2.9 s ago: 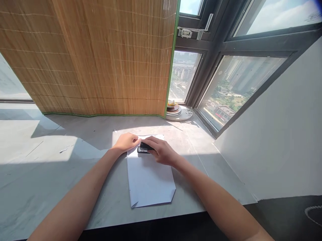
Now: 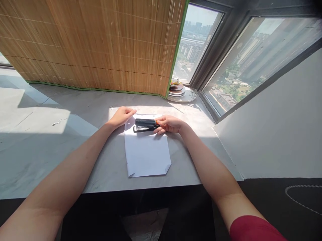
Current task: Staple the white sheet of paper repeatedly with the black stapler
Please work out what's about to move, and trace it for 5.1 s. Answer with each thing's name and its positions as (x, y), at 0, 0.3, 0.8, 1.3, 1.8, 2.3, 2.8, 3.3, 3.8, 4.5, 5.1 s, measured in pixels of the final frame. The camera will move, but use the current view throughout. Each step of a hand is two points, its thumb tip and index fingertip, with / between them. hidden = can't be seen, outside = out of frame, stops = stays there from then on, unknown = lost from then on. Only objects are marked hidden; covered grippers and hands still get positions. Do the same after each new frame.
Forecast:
black stapler with orange button: hidden (146, 125) (146, 124) (146, 125) (152, 112) (146, 116) (147, 126) stops
short strip of silver staples: hidden hidden hidden hidden hidden hidden hidden (143, 113) (142, 117) (169, 111) (170, 111)
short strip of silver staples: hidden hidden hidden hidden hidden hidden hidden (142, 114) (141, 117) (129, 109) (122, 104)
left hand: (136, 111)/(127, 118) (137, 111)/(128, 118) (136, 111)/(127, 118) (136, 110)/(125, 116) (131, 99)/(132, 112) (134, 107)/(131, 111) (140, 107)/(141, 105) (143, 115)/(142, 116) (143, 115)/(141, 116) (117, 110)/(118, 110) (122, 102)/(125, 101)

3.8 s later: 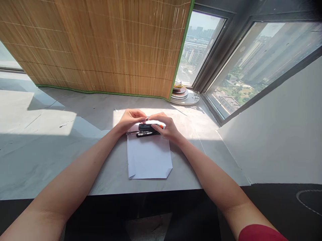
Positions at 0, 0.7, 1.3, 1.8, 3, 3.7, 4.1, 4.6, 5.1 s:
black stapler with orange button: (149, 129) (149, 129) (149, 130) (155, 120) (156, 119) (154, 124) (155, 121) (159, 117) (159, 117)
short strip of silver staples: (147, 119) (173, 114) (174, 114) (174, 114) (174, 114) (174, 114) (174, 114) hidden hidden
short strip of silver staples: (146, 119) (134, 111) (126, 106) (133, 105) (144, 119) hidden hidden hidden hidden
left hand: (148, 117)/(146, 119) (121, 112)/(122, 112) (126, 105)/(130, 103) (134, 105)/(133, 101) (145, 120)/(145, 121) (150, 124)/(148, 119) (148, 122)/(146, 116) (141, 115)/(140, 117) (132, 104)/(136, 107)
right hand: (152, 124)/(148, 121) (176, 116)/(174, 115) (148, 131)/(144, 122) (155, 120)/(151, 113) (159, 121)/(154, 114) (152, 126)/(148, 121) (154, 123)/(150, 116) (158, 119)/(156, 112) (159, 118)/(156, 111)

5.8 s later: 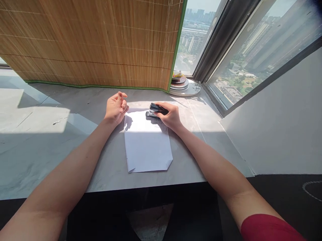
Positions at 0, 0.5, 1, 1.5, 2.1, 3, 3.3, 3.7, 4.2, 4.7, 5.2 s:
black stapler with orange button: (157, 110) (156, 112) (157, 112) (156, 112) (156, 112) (156, 112) (156, 112) (146, 114) (144, 116) (141, 121) (156, 111)
left hand: (120, 86)/(123, 97) (116, 85)/(123, 100) (115, 84)/(121, 101) (113, 84)/(123, 97) (119, 86)/(123, 100) (105, 81)/(122, 92) (102, 81)/(122, 90) (111, 86)/(132, 92) (114, 88)/(136, 92) (118, 89)/(138, 94) (143, 108)/(143, 108)
right hand: (156, 112)/(153, 105) (155, 114)/(152, 107) (155, 114)/(152, 107) (155, 114)/(151, 107) (155, 114)/(151, 107) (154, 114)/(151, 107) (155, 114)/(151, 107) (147, 117)/(141, 110) (147, 118)/(136, 113) (144, 122)/(132, 118) (158, 112)/(150, 104)

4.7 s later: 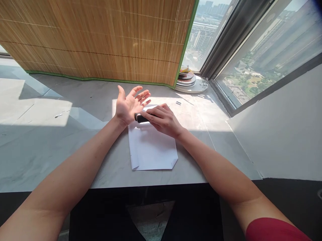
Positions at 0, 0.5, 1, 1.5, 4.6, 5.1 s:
black stapler with orange button: (145, 117) (161, 107) (173, 108) (171, 109) (162, 115) (169, 112)
white sheet of paper: (151, 139) (151, 139) (147, 131) (143, 131) hidden (152, 129)
left hand: (124, 82)/(143, 88) (148, 104)/(147, 104) (133, 101)/(134, 103) (134, 102)/(133, 105) unknown
right hand: (149, 118)/(137, 114) (163, 108)/(155, 100) (172, 108)/(167, 102) (169, 110)/(165, 105) (159, 116)/(154, 115) (168, 110)/(160, 108)

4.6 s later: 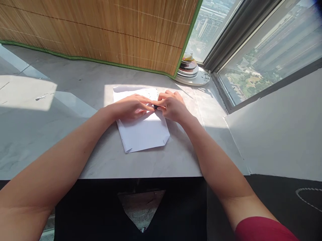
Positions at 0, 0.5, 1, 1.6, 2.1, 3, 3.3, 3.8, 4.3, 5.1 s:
black stapler with orange button: (159, 106) (167, 103) (172, 98) (156, 93) (153, 115) (87, 123) (87, 123) (87, 123) (87, 123) (134, 127)
white sheet of paper: hidden (147, 120) (143, 122) (142, 120) (159, 130) (151, 128) (114, 129) (103, 135) (140, 139) (139, 139)
right hand: (156, 108)/(150, 106) (165, 101)/(157, 99) (169, 100)/(165, 89) (156, 99)/(156, 90) (157, 119)/(155, 111) (145, 100)/(149, 91) (104, 101)/(109, 89) (102, 110)/(101, 115) (137, 112)/(138, 118) (144, 133)/(144, 122)

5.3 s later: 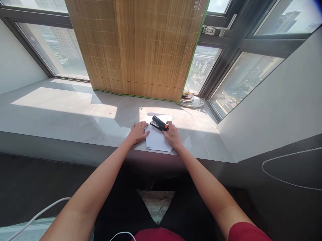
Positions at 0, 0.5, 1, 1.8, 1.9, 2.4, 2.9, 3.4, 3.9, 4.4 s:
right hand: (164, 131)/(165, 125) (165, 130)/(167, 128) (164, 130)/(166, 124) (164, 131)/(160, 125) (166, 131)/(159, 126) (167, 129)/(164, 123) (163, 128)/(165, 127) (164, 130)/(160, 126) (160, 130)/(164, 128) (149, 130)/(146, 132)

